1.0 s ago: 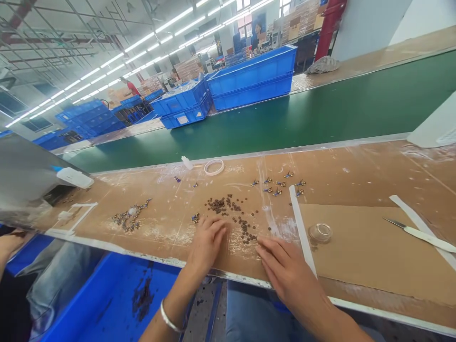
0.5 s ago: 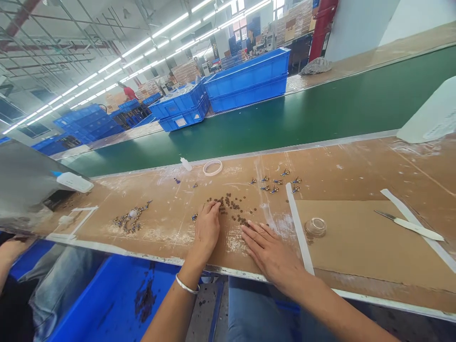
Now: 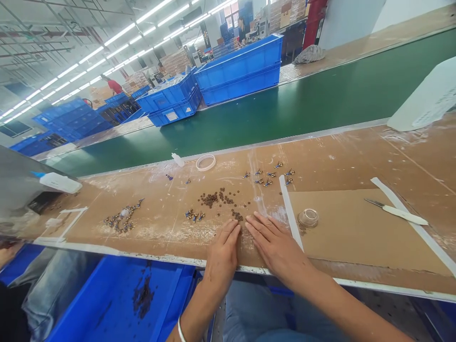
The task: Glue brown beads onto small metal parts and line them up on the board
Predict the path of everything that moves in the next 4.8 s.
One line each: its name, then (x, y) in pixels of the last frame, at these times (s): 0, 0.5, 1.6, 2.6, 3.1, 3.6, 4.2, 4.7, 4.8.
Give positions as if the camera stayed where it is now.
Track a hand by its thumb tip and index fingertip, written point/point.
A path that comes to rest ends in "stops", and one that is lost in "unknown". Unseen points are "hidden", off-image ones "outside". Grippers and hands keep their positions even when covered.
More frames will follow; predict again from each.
left hand: (231, 236)/(243, 224) (231, 233)/(237, 229) (222, 242)/(226, 238) (232, 230)/(236, 231) (235, 229)/(237, 232) (226, 230)/(231, 232) (219, 214)/(222, 218) stops
right hand: (255, 237)/(243, 224) (248, 238)/(240, 232) (250, 236)/(250, 240) (252, 230)/(250, 235) (243, 227)/(245, 232) (239, 227)/(242, 231) stops

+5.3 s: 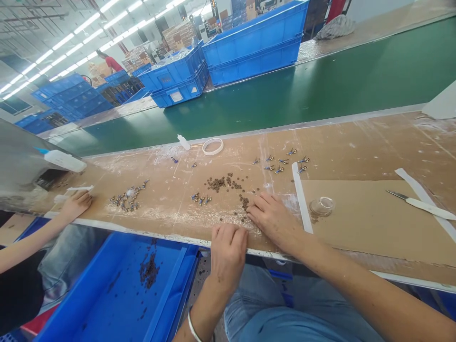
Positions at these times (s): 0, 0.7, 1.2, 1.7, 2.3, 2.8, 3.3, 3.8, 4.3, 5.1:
small blue and gold metal part: hidden hidden hidden (249, 216) (326, 194) (328, 191) (338, 192) (303, 192) (248, 224) (255, 224)
left hand: (243, 231)/(248, 234) (225, 221)/(227, 216) (211, 200)/(214, 201) (249, 223)/(245, 217) (316, 197)/(315, 197) (321, 195)/(316, 195) (331, 193)/(326, 196) (299, 198)/(289, 194) (246, 227)/(238, 227) (250, 227)/(247, 229)
right hand: (249, 212)/(253, 216) (244, 213)/(247, 215) (250, 210)/(254, 215) (271, 220)/(265, 222) (273, 219)/(268, 218) (272, 221)/(266, 215) (273, 222)/(268, 220) (276, 223)/(273, 225) (262, 244)/(260, 242) (269, 243)/(263, 239)

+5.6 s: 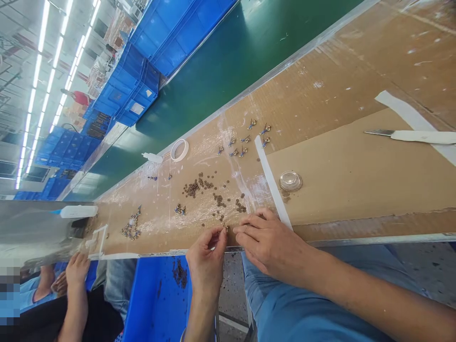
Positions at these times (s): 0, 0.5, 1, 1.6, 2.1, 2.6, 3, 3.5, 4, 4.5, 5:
small blue and gold metal part: (226, 227) (227, 226) (224, 237) (223, 226) (241, 158) stops
small blue and gold metal part: hidden hidden hidden hidden hidden hidden hidden hidden (177, 211) (176, 207) (224, 228)
left hand: (225, 230)/(226, 231) (226, 229)/(229, 232) (222, 243)/(223, 240) (218, 226)/(221, 226) (240, 158)/(243, 159) (254, 161)/(253, 168) (231, 232)/(237, 224) (176, 214)/(181, 209) (175, 215)/(177, 208) (174, 211)/(175, 208) (217, 229)/(222, 233)
right hand: (242, 244)/(238, 241) (243, 245)/(238, 242) (235, 237)/(228, 237) (233, 231)/(226, 231) (238, 226)/(227, 228) (240, 230)/(228, 231) (242, 228)/(226, 229) (243, 227)/(228, 228) (241, 229)/(226, 229) (240, 227)/(225, 229) (232, 235)/(221, 229)

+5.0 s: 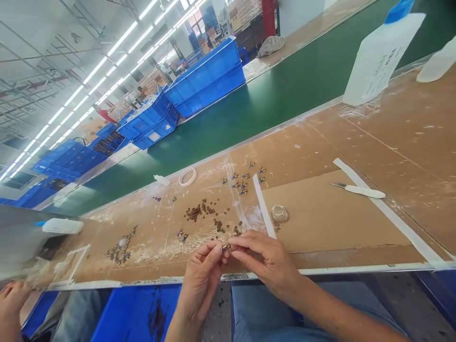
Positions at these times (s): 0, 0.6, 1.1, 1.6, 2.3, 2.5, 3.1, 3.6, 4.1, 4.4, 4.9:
small blue and gold metal part: (227, 247) (229, 235) (223, 181) (231, 169) stops
small blue and gold metal part: hidden hidden hidden (176, 237) (184, 237) (218, 226) (281, 205) (289, 202) (237, 225) (215, 246) (216, 242)
left hand: (222, 246)/(225, 251) (225, 236)/(224, 230) (226, 175)/(224, 174) (179, 232)/(180, 234) (188, 237)/(193, 233) (216, 228)/(220, 222) (270, 208)/(271, 209) (276, 206)/(276, 209) (231, 230)/(228, 229) (215, 248)/(212, 249) (217, 245)/(218, 250)
right hand: (235, 250)/(226, 245) (237, 245)/(230, 239) (240, 249)/(232, 250) (239, 255)/(231, 253) (239, 257)/(231, 255) (239, 253)/(230, 253) (240, 248)/(233, 247) (239, 246)/(235, 247) (243, 245)/(236, 250) (241, 247)/(233, 249) (232, 261)/(227, 264)

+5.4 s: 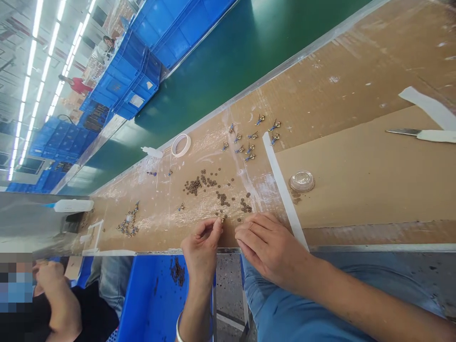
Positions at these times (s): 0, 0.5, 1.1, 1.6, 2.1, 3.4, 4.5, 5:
small blue and gold metal part: (222, 219) (222, 219) (224, 216) (224, 243) (231, 246) (247, 125) stops
small blue and gold metal part: (182, 207) (182, 207) (182, 207) (182, 207) (182, 207) (176, 212) (277, 183) (291, 171)
left hand: (222, 219)/(221, 223) (222, 220)/(222, 222) (223, 217)/(224, 222) (220, 253)/(219, 246) (224, 258)/(230, 260) (175, 203)/(180, 205) (273, 188)/(274, 186) (290, 175)/(292, 178)
right hand: (241, 240)/(236, 243) (241, 239)/(237, 242) (241, 240)/(239, 243) (238, 244)/(231, 245) (238, 254)/(231, 258) (252, 241)/(240, 238) (250, 227)/(246, 231) (253, 226)/(247, 229)

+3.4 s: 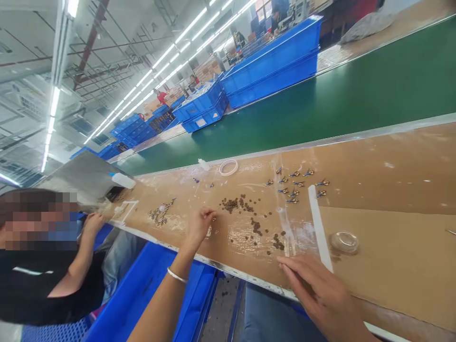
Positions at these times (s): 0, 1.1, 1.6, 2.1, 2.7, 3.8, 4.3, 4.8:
small blue and gold metal part: (213, 218) (316, 228) (328, 223) (311, 221) (248, 239) (254, 238) (255, 239) (258, 239)
left hand: (216, 210)/(218, 213) (323, 232)/(323, 231) (340, 227)/(341, 231) (325, 227)/(321, 226) (251, 242)/(249, 241) (253, 238)/(256, 240) stops
right hand: (291, 270)/(279, 262) (288, 258)/(282, 261) (291, 259)/(283, 259) unknown

